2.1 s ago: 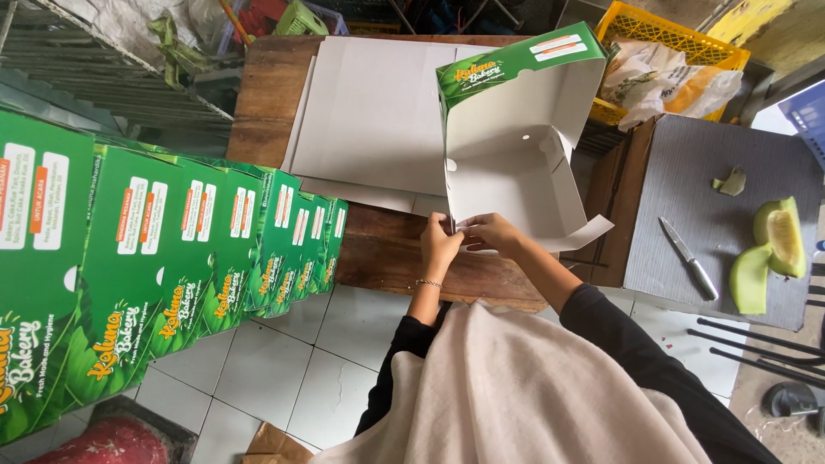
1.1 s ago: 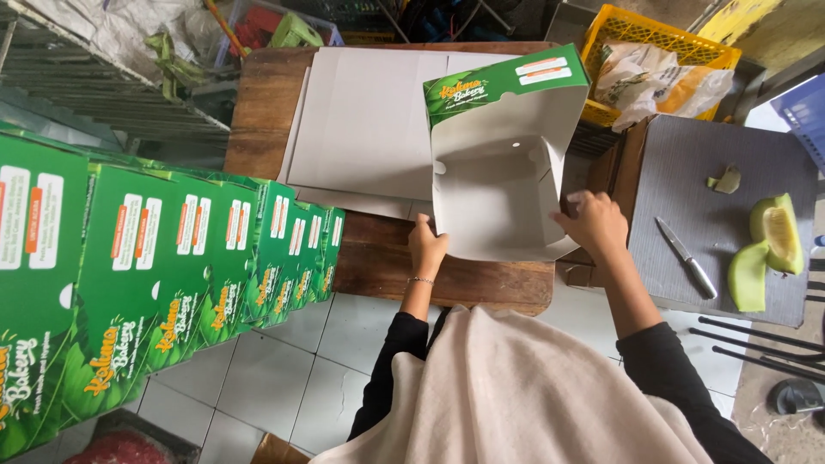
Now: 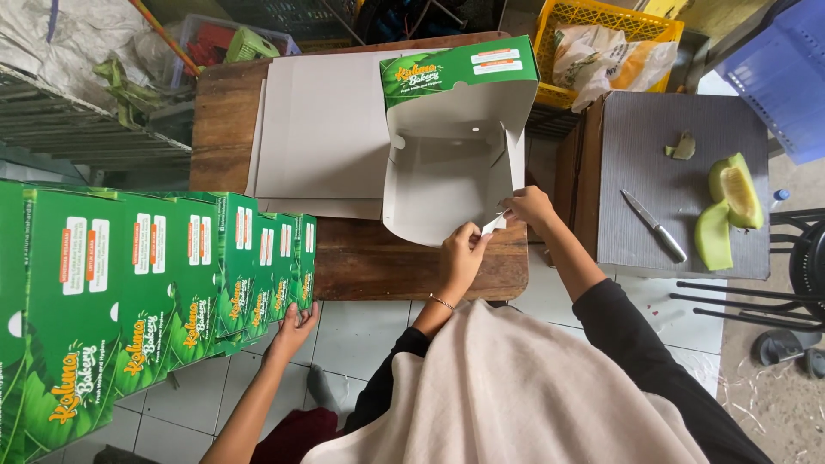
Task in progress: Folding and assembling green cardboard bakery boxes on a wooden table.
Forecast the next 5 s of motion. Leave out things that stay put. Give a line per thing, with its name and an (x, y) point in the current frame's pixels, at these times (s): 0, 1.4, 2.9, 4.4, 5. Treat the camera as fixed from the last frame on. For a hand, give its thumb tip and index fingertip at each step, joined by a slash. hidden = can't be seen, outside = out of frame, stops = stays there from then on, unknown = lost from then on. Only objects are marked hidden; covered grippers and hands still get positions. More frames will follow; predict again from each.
green Kaluna Bakery box: (454, 148) (428, 137) (420, 159) (426, 198) (421, 208)
left hand: (491, 234)/(478, 238) (466, 213)/(466, 188) (462, 231)/(470, 225) (360, 201)/(358, 174) (398, 223)/(370, 205)
right hand: (504, 202)/(503, 205) (479, 212)/(494, 189) (473, 232)/(487, 203) (481, 170)/(465, 142) (458, 206)/(482, 181)

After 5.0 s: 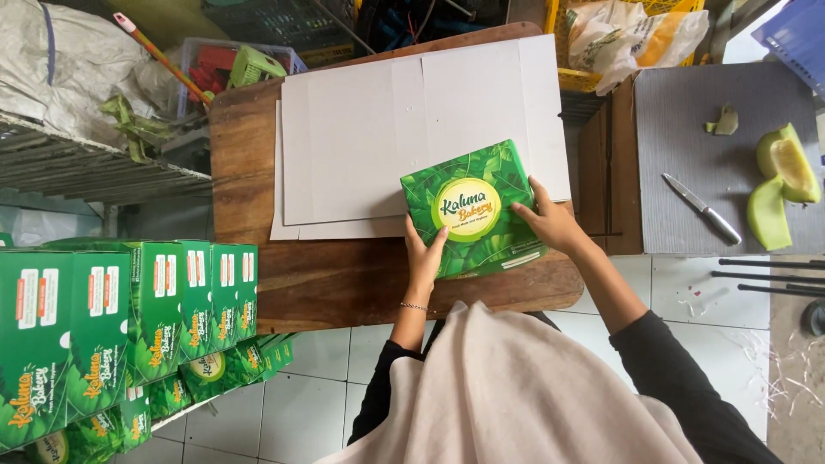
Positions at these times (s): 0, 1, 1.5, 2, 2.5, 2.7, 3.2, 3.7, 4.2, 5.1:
green Kaluna Bakery box: (470, 209) (470, 195) (479, 200) (477, 203) (472, 203) (461, 203) (360, 253) (304, 285) (293, 283) (293, 283)
left hand: (447, 227)/(412, 209) (444, 212)/(401, 203) (456, 222)/(425, 214) (460, 227)/(418, 215) (456, 227)/(414, 216) (420, 235)/(401, 222) (356, 298)/(340, 304) (293, 328)/(292, 331) (301, 322)/(283, 327) (432, 231)/(416, 219)
right hand: (513, 205)/(534, 175) (510, 181)/(536, 163) (518, 186)/(538, 167) (522, 196)/(532, 173) (518, 195)/(530, 182) (515, 199)/(522, 188) (407, 265)/(415, 243) (445, 232)/(440, 212) (461, 205)/(449, 180) (468, 196)/(452, 186)

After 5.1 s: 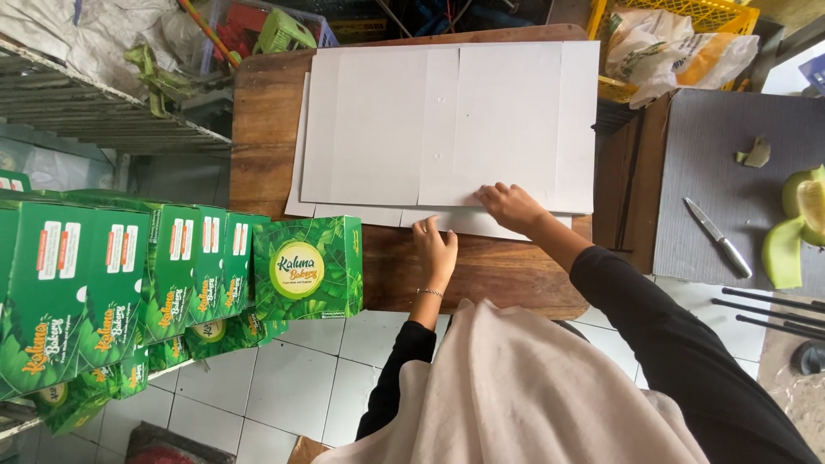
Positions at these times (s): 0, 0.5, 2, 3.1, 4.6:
flat box blank, white inside and green outside: (450, 126) (454, 123) (463, 155) (470, 156) (474, 145)
left hand: (450, 231)/(436, 217) (451, 215)/(442, 196) (481, 219)/(472, 178) (458, 203)/(457, 201) (517, 227)/(517, 190)
right hand: (490, 200)/(476, 189) (494, 197)/(489, 190) (491, 192)/(493, 186) (485, 205)/(490, 208) (525, 223)/(525, 189)

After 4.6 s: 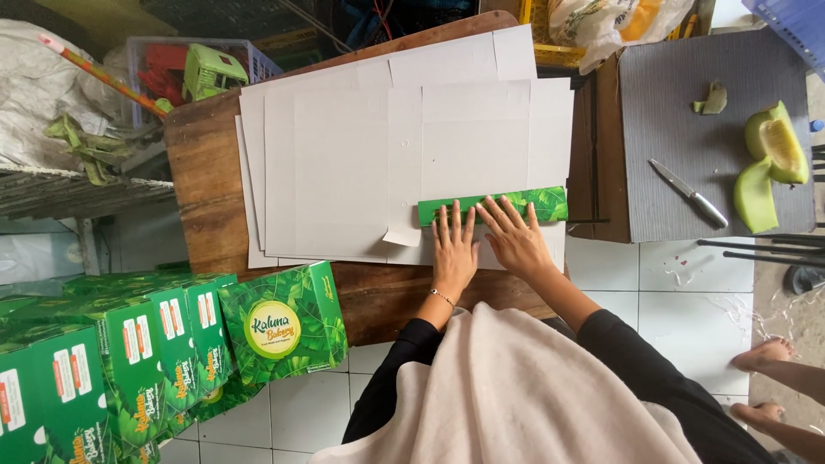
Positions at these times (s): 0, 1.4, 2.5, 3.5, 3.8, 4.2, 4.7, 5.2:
flat box blank, white inside and green outside: (416, 171) (413, 157) (409, 159) (376, 169) (372, 168) (368, 169) stops
left hand: (480, 239)/(471, 205) (445, 225)/(448, 198) (466, 284)/(469, 269) (458, 305)/(437, 284) (451, 299)/(431, 278) (454, 310)/(431, 285) (443, 304)/(436, 276) (419, 320)/(416, 302)
right hand: (487, 237)/(479, 204) (521, 236)/(526, 226) (497, 266)/(479, 266) (518, 235)/(508, 217) (482, 272)/(485, 233) (472, 286)/(476, 246) (480, 282)/(468, 254) (515, 258)/(480, 241)

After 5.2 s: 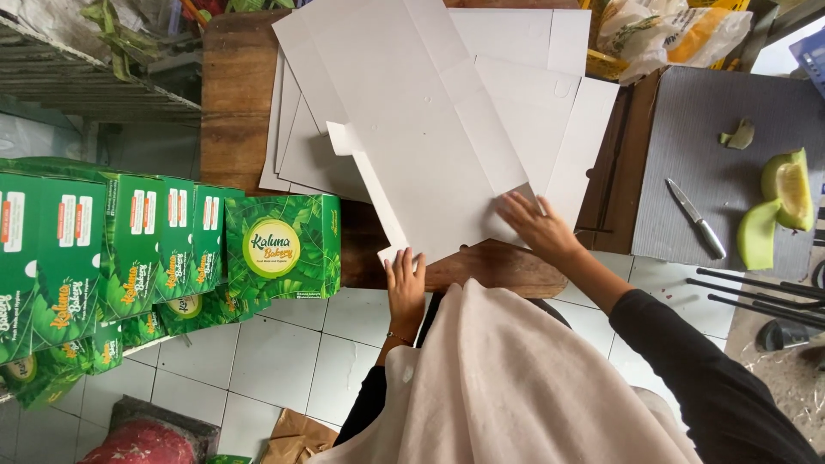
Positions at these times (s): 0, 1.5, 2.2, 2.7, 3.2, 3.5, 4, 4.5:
flat box blank, white inside and green outside: (405, 113) (410, 112) (413, 105) (420, 106) (418, 110) (422, 120) (431, 126) (425, 144)
left hand: (418, 274)/(419, 256) (431, 234)/(422, 237) (416, 223)/(400, 209) (434, 238)/(440, 207) (435, 215)/(426, 202) (457, 263)/(454, 237) (478, 266)/(483, 215) (469, 236)/(470, 216)
right hand: (526, 232)/(497, 207) (487, 213)/(489, 211) (491, 201)/(482, 172) (491, 237)/(461, 214) (489, 211)/(484, 203) (504, 262)/(493, 228) (509, 180)/(527, 152) (471, 195)/(485, 156)

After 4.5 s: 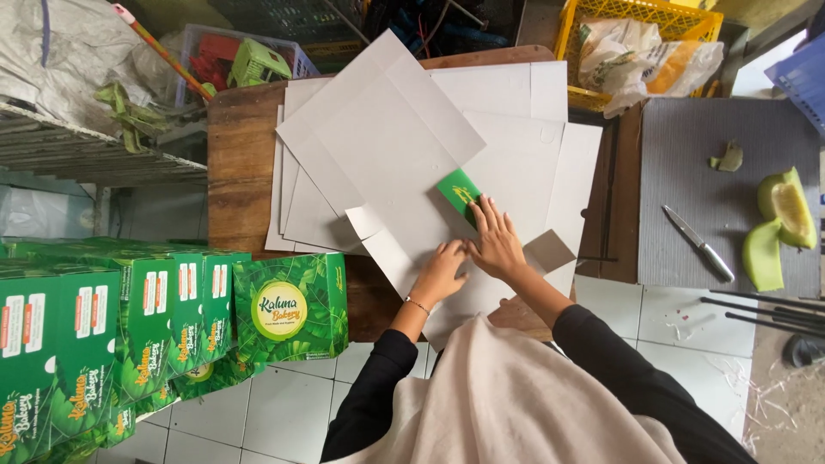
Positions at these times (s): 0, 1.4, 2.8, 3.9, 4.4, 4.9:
flat box blank, white inside and green outside: (415, 191) (433, 190) (432, 187) (433, 195) (440, 202) (430, 202)
left hand: (467, 276)/(466, 256) (480, 267)/(437, 218) (453, 160)/(471, 127) (394, 247)/(360, 231) (376, 233)/(351, 233) (364, 218)/(343, 209)
right hand: (464, 239)/(475, 200) (495, 166)/(502, 140) (479, 156)/(483, 151) (447, 189)/(457, 159) (478, 155)/(482, 114) (452, 146)/(460, 116)

